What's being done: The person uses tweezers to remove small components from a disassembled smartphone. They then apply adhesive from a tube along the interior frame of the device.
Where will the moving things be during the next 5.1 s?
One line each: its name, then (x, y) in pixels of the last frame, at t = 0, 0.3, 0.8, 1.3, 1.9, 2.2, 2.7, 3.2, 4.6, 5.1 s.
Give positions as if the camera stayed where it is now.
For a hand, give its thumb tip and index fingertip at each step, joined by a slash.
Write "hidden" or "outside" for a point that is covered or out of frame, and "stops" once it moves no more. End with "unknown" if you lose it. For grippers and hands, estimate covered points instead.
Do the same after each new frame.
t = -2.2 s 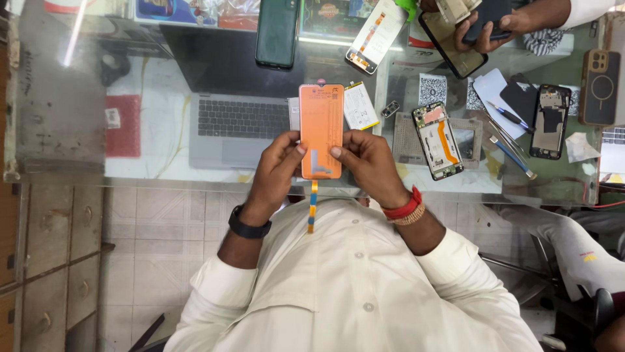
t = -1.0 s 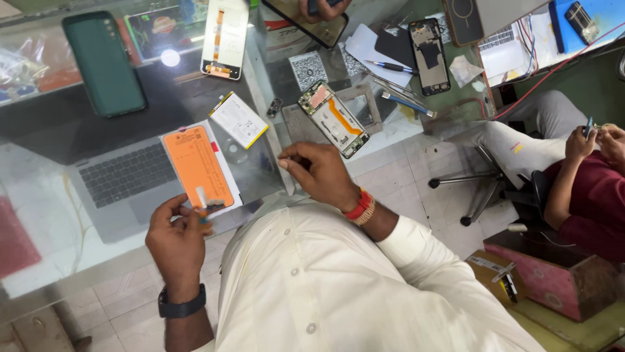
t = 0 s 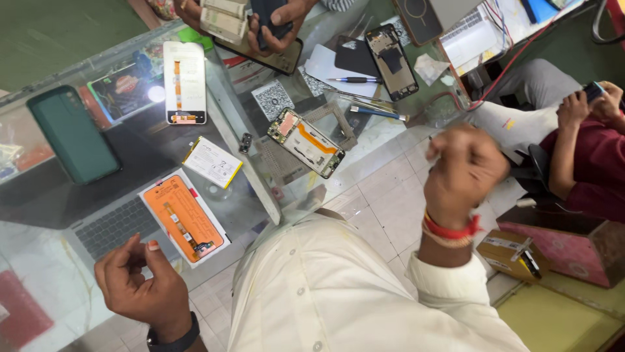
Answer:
disassembled smartphone frame: (307, 143) (307, 143) (307, 143) (307, 136) (297, 151) (290, 167) (275, 159) (262, 169) (267, 192) (274, 192)
metal tweezers: (367, 102) (367, 102) (367, 102) (367, 102) (367, 102) (367, 102) (367, 102) (367, 102) (367, 102) (355, 93)
left hand: (148, 247)/(140, 241) (167, 230)/(156, 231) (203, 227)/(201, 223) (278, 204)/(276, 217) (276, 180)/(266, 167) (266, 160)/(266, 155) (250, 154)/(231, 139) (225, 152)/(234, 142) (235, 164)/(273, 139) (239, 160)/(281, 140)
right hand: (447, 132)/(437, 141) (377, 125)/(379, 121) (370, 107)/(364, 105) (317, 164)/(330, 113) (314, 180)/(313, 129) (313, 187)/(313, 138) (324, 172)/(317, 169) (294, 227)/(286, 204) (369, 108)/(371, 106) (374, 97)/(374, 95)

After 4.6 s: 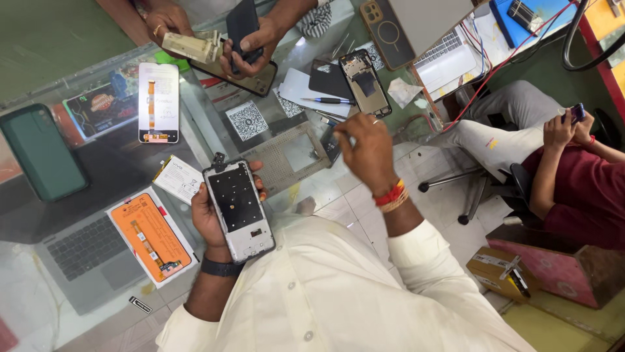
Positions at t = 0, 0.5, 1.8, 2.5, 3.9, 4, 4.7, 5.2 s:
disassembled smartphone frame: (239, 211) (245, 211) (261, 209) (254, 206) stops
metal tweezers: (334, 117) (330, 115) (271, 177) (286, 160) (300, 174) (282, 180) (263, 186) (260, 185)
left hand: (199, 185)/(239, 161) (203, 181)/(247, 162) (229, 174)/(252, 170) (211, 176)/(251, 161) (214, 178)/(250, 164) (221, 180)/(251, 168) (218, 184)/(231, 171) (218, 184)/(229, 175)
right hand: (335, 133)/(336, 131) (344, 121)/(344, 120) (250, 176)/(249, 172) (272, 164)/(275, 156) (269, 178)/(264, 162) (253, 182)/(248, 169) (236, 182)/(232, 178) (233, 182)/(231, 178)

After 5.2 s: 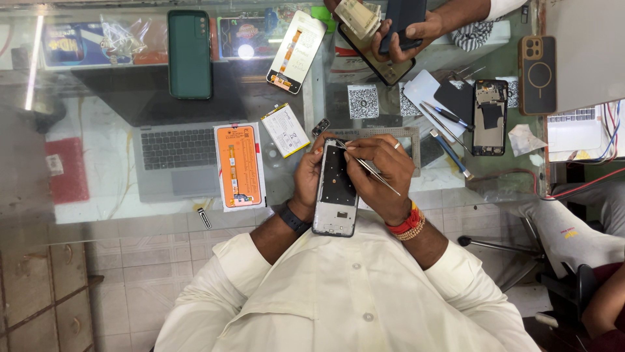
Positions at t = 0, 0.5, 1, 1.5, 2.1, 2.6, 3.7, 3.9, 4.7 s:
metal tweezers: (371, 170) (370, 169) (371, 172) (370, 172) (370, 175) (367, 184) (382, 184) (373, 191) (372, 174)
right hand: (349, 155)/(352, 151) (346, 155)/(350, 149) (347, 154)/(352, 153) (347, 155)/(352, 154) (343, 159)/(348, 157) (340, 173)/(346, 171) (346, 174)/(350, 174) (346, 176)/(349, 175) (348, 159)/(351, 157)

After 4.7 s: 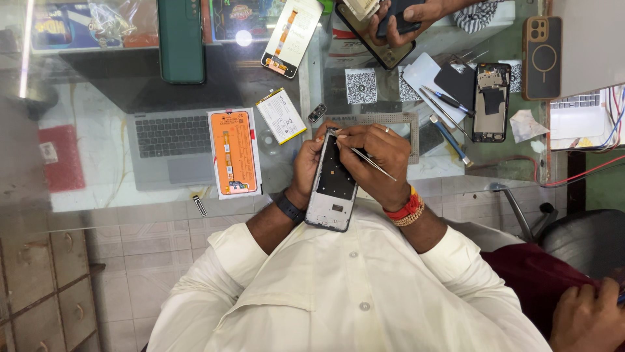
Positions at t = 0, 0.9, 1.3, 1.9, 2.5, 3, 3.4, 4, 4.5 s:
disassembled smartphone frame: (334, 180) (335, 181) (330, 180) (328, 180) (322, 176) (324, 174) (325, 176) (337, 150) (338, 148)
metal tweezers: (367, 159) (368, 165) (384, 172) (370, 182) (444, 152) (442, 188) (418, 195) (428, 171) (422, 176)
gray perforated rectangular tray: (374, 137) (374, 137) (374, 137) (373, 147) (374, 177) (369, 176) (369, 177) (381, 148) (377, 145)
left hand: (321, 139)/(338, 130) (323, 137)/(336, 139) (320, 133)/(341, 130) (313, 134)/(336, 129) (304, 130)/(328, 125) (305, 132)/(340, 135) (305, 136)/(341, 137) (318, 110)/(339, 110) (322, 106)/(336, 108)
right hand: (343, 144)/(345, 141) (345, 145)/(350, 144) (356, 149)/(361, 148) (375, 179)/(368, 167) (419, 150)/(416, 142) (412, 184)/(428, 182) (389, 209)/(407, 195) (403, 174)/(416, 170) (399, 180)/(411, 174)

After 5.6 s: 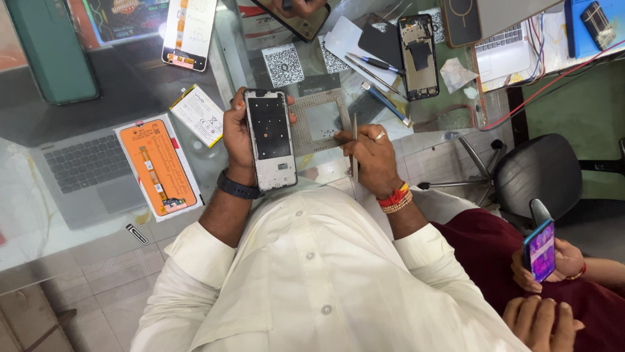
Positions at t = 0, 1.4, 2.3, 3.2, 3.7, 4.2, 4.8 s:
disassembled smartphone frame: (270, 140) (274, 159) stops
metal tweezers: (355, 149) (301, 136) (295, 129) (299, 167) (297, 192) (298, 155) (295, 176)
left hand: (242, 99)/(255, 100) (252, 109)/(265, 103) (251, 112)/(263, 109) (251, 107)/(269, 89) (254, 117)/(260, 116) (252, 102)/(267, 92) (260, 103)/(275, 94)
right hand: (346, 153)/(348, 151) (278, 131)/(275, 123) (276, 124)/(275, 119) (274, 169)/(275, 166) (274, 185)/(273, 183) (274, 166)/(273, 164) (271, 185)/(272, 182)

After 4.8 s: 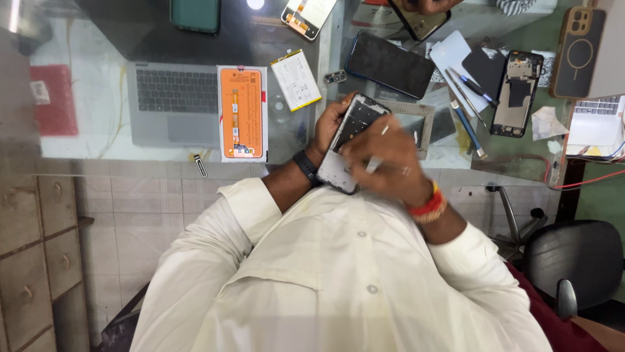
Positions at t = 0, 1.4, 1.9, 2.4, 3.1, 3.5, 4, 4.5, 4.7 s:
disassembled smartphone frame: (352, 143) (349, 142) (362, 162) (348, 162) (322, 137) (339, 116) (347, 110) (362, 137) (367, 137)
metal tweezers: (376, 163) (367, 161) (397, 132) (358, 204) (354, 203) (394, 189) (416, 144) (418, 125) (435, 118)
left hand: (356, 87)/(375, 84) (349, 83)/(365, 84) (352, 109)/(377, 95) (340, 118)/(362, 118) (321, 100)/(336, 92) (332, 84)/(341, 69) (320, 97)/(323, 72) (350, 160)/(346, 128) (331, 157)/(343, 130)
right hand: (350, 164)/(353, 162) (350, 168)/(339, 147) (372, 166)/(362, 145) (355, 203)/(343, 193) (327, 197)/(328, 175) (368, 179)/(370, 171) (389, 139)/(385, 135) (392, 128)/(394, 108) (408, 123)/(413, 108)

